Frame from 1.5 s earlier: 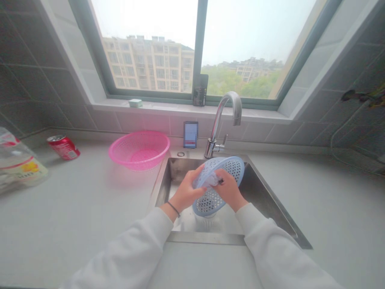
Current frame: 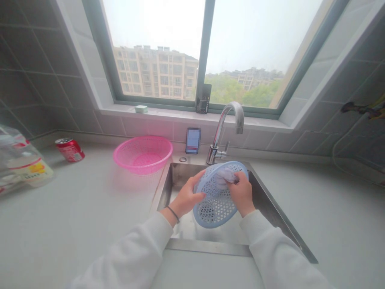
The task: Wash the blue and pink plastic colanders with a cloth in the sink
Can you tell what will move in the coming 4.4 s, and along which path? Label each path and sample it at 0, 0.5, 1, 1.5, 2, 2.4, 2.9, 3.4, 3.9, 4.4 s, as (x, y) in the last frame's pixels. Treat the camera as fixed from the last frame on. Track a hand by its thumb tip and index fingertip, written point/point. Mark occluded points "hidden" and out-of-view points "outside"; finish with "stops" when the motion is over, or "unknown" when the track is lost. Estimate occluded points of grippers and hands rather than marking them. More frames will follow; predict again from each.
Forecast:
blue plastic colander: (220, 194) (216, 191) (218, 199) (219, 192) (215, 186) (220, 197) (219, 191) (214, 191) (219, 195) (222, 194)
white and lavender striped cloth: (226, 177) (209, 195) (213, 186) (225, 176) (209, 190) (216, 184) (221, 180) (207, 196) (204, 201) (226, 174)
left hand: (207, 194)/(204, 172) (204, 189)/(201, 169) (207, 195)/(206, 175) (207, 189)/(203, 170) (202, 185)/(196, 168) (208, 195)/(205, 175) (206, 190)/(202, 171) (202, 185)/(200, 169) (204, 187)/(203, 172) (206, 195)/(206, 172)
right hand: (227, 178)/(230, 178) (212, 197)/(215, 195) (212, 188)/(216, 187) (226, 178)/(230, 180) (212, 192)/(217, 191) (214, 184)/(220, 186) (224, 181)/(226, 182) (211, 196)/(214, 194) (207, 200)/(209, 200) (229, 179)/(228, 176)

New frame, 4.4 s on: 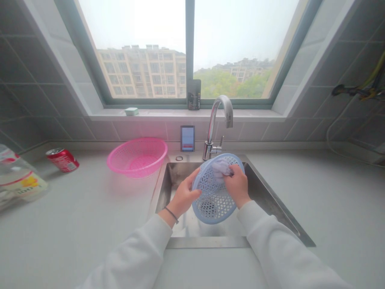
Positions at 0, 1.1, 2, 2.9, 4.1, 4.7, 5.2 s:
white and lavender striped cloth: (222, 169) (219, 184) (220, 189) (222, 186) (213, 177) (210, 179) (209, 177)
right hand: (225, 173)/(225, 171) (225, 185)/(223, 182) (225, 187)/(224, 185) (227, 183)/(226, 182) (217, 180)/(216, 177) stops

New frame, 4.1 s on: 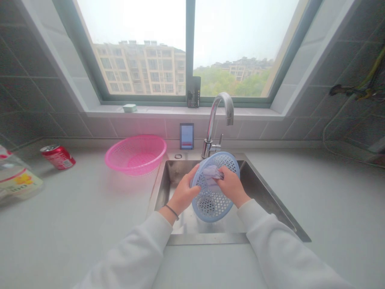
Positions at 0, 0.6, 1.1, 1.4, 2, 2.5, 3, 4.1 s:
blue plastic colander: (215, 186) (217, 188) (219, 189) (213, 182) (216, 189) (219, 193) (219, 193) (212, 183)
white and lavender striped cloth: (212, 174) (209, 176) (209, 175) (210, 185) (206, 183) (215, 198) (217, 174) (213, 179)
left hand: (201, 188)/(199, 166) (202, 186)/(200, 166) (201, 185)/(200, 167) (197, 182)/(194, 162) (204, 190)/(200, 168) (206, 193)/(206, 172) (204, 190)/(205, 169) (194, 178)/(197, 165)
right hand: (216, 178)/(216, 175) (212, 178)/(214, 176) (214, 178)/(214, 175) (215, 186)/(215, 183) (209, 186)/(207, 184) (219, 196)/(215, 193) (219, 176)/(219, 172) (220, 180)/(221, 180)

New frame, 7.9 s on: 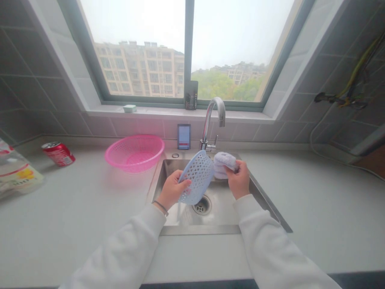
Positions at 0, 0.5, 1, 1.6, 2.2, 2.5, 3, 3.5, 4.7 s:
blue plastic colander: (196, 177) (193, 180) (194, 184) (196, 185) (197, 184) (195, 188) (193, 188) (196, 188) (196, 210)
white and lavender striped cloth: (224, 164) (212, 168) (213, 174) (205, 183) (209, 177) (207, 179) (212, 175) (220, 171) hidden
left hand: (193, 180)/(187, 180) (194, 181)/(195, 180) (195, 182)/(197, 185) (196, 185)/(197, 187) (197, 184)/(197, 187) (197, 184)/(197, 186) (197, 184)/(197, 187) (198, 185)/(198, 188) (204, 194)/(207, 174)
right hand: (226, 165)/(232, 162) (214, 167)/(214, 161) (212, 168)/(216, 168) (205, 178)/(207, 176) (210, 172)/(211, 172) (208, 175)/(210, 173) (211, 172)/(214, 170) (218, 167)/(221, 167) unknown

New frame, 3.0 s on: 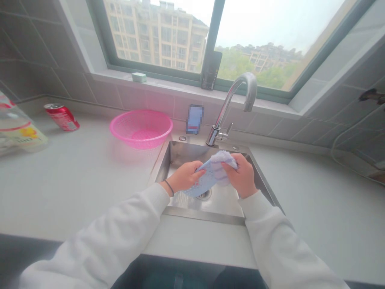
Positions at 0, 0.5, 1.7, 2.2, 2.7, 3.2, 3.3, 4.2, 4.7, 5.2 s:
blue plastic colander: (203, 176) (207, 176) (205, 199) (205, 199) (205, 199) (205, 199) (205, 199) (205, 199) (205, 192) (207, 174)
white and lavender striped cloth: (222, 165) (231, 162) hidden hidden (239, 183) (235, 188) (233, 187) (230, 190) (241, 173) (238, 167)
left hand: (205, 172)/(204, 174) (206, 173)/(204, 176) (211, 182)/(216, 163) (209, 183)/(218, 161) (212, 186)/(220, 160) (212, 189)/(216, 159) (212, 190)/(216, 160) (207, 188)/(216, 161) (208, 176)/(202, 176) (200, 162)/(189, 170)
right hand: (222, 162)/(225, 160) (231, 158)/(234, 157) unknown

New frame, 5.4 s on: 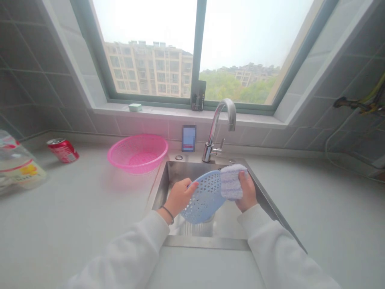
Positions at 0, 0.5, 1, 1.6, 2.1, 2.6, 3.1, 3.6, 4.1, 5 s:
blue plastic colander: (203, 197) (203, 194) (200, 196) (201, 198) (196, 198) (195, 198) (194, 199) (194, 199) (194, 197) (194, 194)
white and lavender striped cloth: (232, 181) (223, 180) (214, 186) (214, 191) (210, 191) (208, 189) (207, 193) (207, 193) (208, 189) (219, 179)
right hand: (242, 171)/(233, 171) (227, 172)/(229, 173) (217, 179)/(218, 179) (216, 183)/(218, 183) (212, 184)/(215, 183) (210, 184)/(213, 182) (207, 188)/(210, 186) (206, 192)/(209, 187) (206, 190)/(210, 186) (219, 175)/(224, 175)

